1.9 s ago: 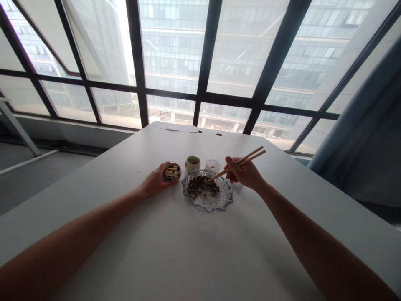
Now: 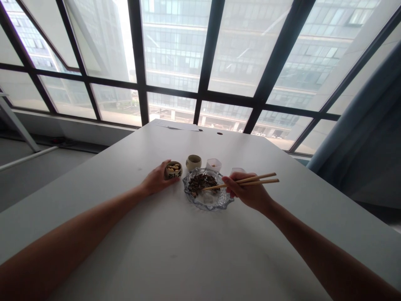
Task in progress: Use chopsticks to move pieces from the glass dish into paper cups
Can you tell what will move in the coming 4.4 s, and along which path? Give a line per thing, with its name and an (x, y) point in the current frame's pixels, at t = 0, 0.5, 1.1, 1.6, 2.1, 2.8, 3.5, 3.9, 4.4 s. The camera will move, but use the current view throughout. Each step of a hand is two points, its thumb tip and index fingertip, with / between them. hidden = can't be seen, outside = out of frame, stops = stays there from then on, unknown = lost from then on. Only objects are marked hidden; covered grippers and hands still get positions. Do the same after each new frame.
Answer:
pair of wooden chopsticks: (242, 183) (237, 182) (242, 183) (230, 167) (231, 164) (225, 174) (225, 173) (227, 168) (239, 158)
left hand: (178, 178)/(172, 161) (179, 179)/(172, 161) (178, 179)/(172, 161) (178, 178)/(172, 161) (178, 179)/(173, 161) (178, 178)/(172, 161) (178, 178)/(171, 160) (177, 172)/(170, 157) (195, 168)/(196, 152)
right hand: (221, 178)/(228, 190) (221, 175)/(226, 188) (222, 178)/(229, 189) (213, 160)/(216, 169) (217, 156)/(219, 169) (209, 170)/(214, 181) (211, 169)/(216, 179) (215, 161)/(218, 173) (235, 144)/(231, 158)

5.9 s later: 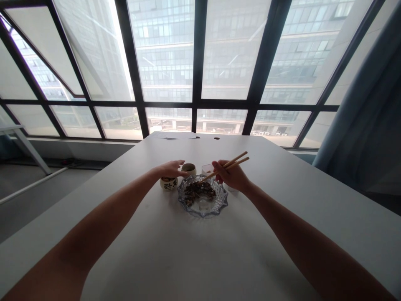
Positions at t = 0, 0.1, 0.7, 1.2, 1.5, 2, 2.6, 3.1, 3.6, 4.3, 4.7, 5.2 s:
pair of wooden chopsticks: (224, 168) (229, 163) (248, 159) (247, 154) (223, 176) (228, 166) (225, 169) (224, 169) (223, 170) (259, 149) (258, 154) (258, 152)
left hand: (188, 174)/(186, 164) (181, 169)/(179, 163) (174, 185)/(168, 171) (174, 186)/(169, 171) (174, 186)/(169, 171) (174, 186)/(169, 171) (174, 186)/(169, 171) (174, 186)/(169, 171) (174, 185)/(168, 171) (223, 183)/(218, 163) (236, 185)/(236, 163) (233, 185)/(234, 161)
right hand: (212, 162)/(216, 174) (220, 152)/(221, 167) (228, 155)/(239, 167) (228, 147)/(235, 164) (207, 174)/(220, 185) (209, 165)/(218, 176) (208, 167)/(217, 178) (208, 167)/(216, 177) (207, 167)/(215, 178) (241, 145)/(250, 159) (242, 151)/(251, 163) (242, 147)/(250, 161)

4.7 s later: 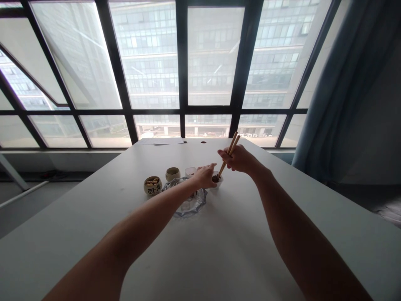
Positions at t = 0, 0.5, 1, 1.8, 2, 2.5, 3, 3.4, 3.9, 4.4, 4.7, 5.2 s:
pair of wooden chopsticks: (229, 154) (228, 153) (219, 155) (206, 167) (206, 167) (205, 168) (218, 154) (213, 157) (201, 167) (194, 175) (199, 167) (205, 161)
left hand: (217, 184)/(216, 164) (214, 184)/(214, 162) (186, 175)/(187, 164) (157, 186)/(153, 176) (158, 187)/(153, 175) (157, 187)/(153, 175) (158, 187)/(153, 175) (157, 187)/(153, 175) (158, 187)/(154, 175) (158, 187)/(154, 175) (159, 192)/(153, 175) (158, 193)/(152, 175)
right hand: (216, 152)/(225, 162) (214, 149)/(223, 161) (203, 152)/(211, 165) (191, 167)/(201, 175) (190, 167)/(200, 176) (189, 170)/(199, 177) (204, 147)/(211, 161) (196, 154)/(206, 167) (183, 166)/(192, 176) (178, 171)/(187, 181) (189, 157)/(193, 171) (198, 149)/(199, 163)

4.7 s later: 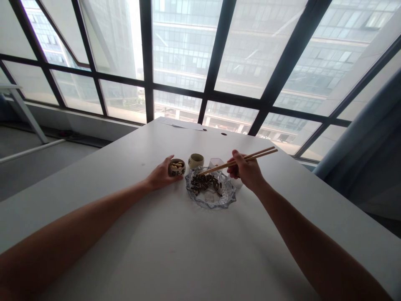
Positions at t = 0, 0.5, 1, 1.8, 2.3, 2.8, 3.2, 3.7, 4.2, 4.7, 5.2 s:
pair of wooden chopsticks: (239, 161) (252, 155) (265, 153) (230, 171) (231, 174) (236, 168) (292, 175) (313, 194) (318, 179) (250, 177) (239, 179)
white cup with dark pieces: (237, 179) (237, 179) (237, 179) (237, 179) (237, 179) (237, 179) (237, 179) (242, 176) (242, 178) (240, 175) (239, 171)
left hand: (182, 176)/(176, 157) (182, 177)/(176, 157) (182, 172)/(173, 156) (183, 176)/(175, 158) (182, 177)/(175, 160) (180, 174)/(174, 157) (225, 176)/(224, 158) (238, 183)/(246, 163) (240, 185)/(240, 162) (186, 163)/(185, 156) (183, 169)/(183, 160)
right hand: (231, 148)/(229, 163) (249, 140)/(240, 157) (251, 144)/(255, 158) (217, 166)/(221, 178) (214, 170)/(221, 184) (233, 158)/(228, 172) (287, 160)/(273, 173) (296, 179)/(288, 191) (304, 163)/(286, 175) (236, 170)/(235, 184) (223, 172)/(226, 185)

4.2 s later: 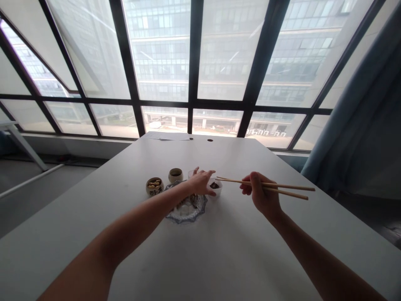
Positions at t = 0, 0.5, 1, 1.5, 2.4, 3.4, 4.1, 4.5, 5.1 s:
pair of wooden chopsticks: (264, 186) (210, 191) (202, 193) (211, 182) (196, 179) (202, 190) (200, 197) (202, 179) (201, 174)
white cup with dark pieces: (214, 188) (206, 187) (195, 186) stops
left hand: (214, 194)/(215, 172) (162, 181)/(162, 174) (160, 187)/(161, 178) (171, 181)/(172, 170) (176, 179)/(183, 160) (174, 180)/(176, 164) (153, 184)/(154, 175) stops
right hand: (250, 174)/(243, 184) (197, 186)/(200, 198) (188, 189)/(193, 199) (204, 173)/(204, 183) (183, 176)/(185, 180) (186, 187)/(196, 197) (184, 192)/(191, 204) (188, 171)/(191, 181) (188, 167)/(192, 175)

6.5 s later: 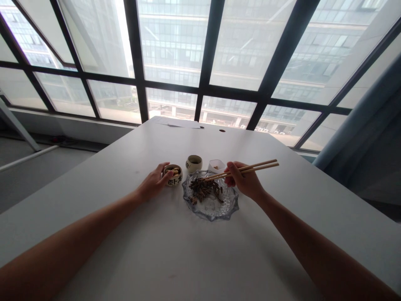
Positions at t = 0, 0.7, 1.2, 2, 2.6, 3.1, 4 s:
pair of wooden chopsticks: (241, 171) (294, 150) (252, 169) (236, 177) (238, 175) (288, 155) (246, 171)
right hand: (228, 162)/(226, 173) (267, 141)/(268, 158) (233, 162)/(242, 181) (217, 170)/(222, 183) (220, 170)/(225, 182) (255, 144)/(257, 160) (225, 163)/(228, 177)

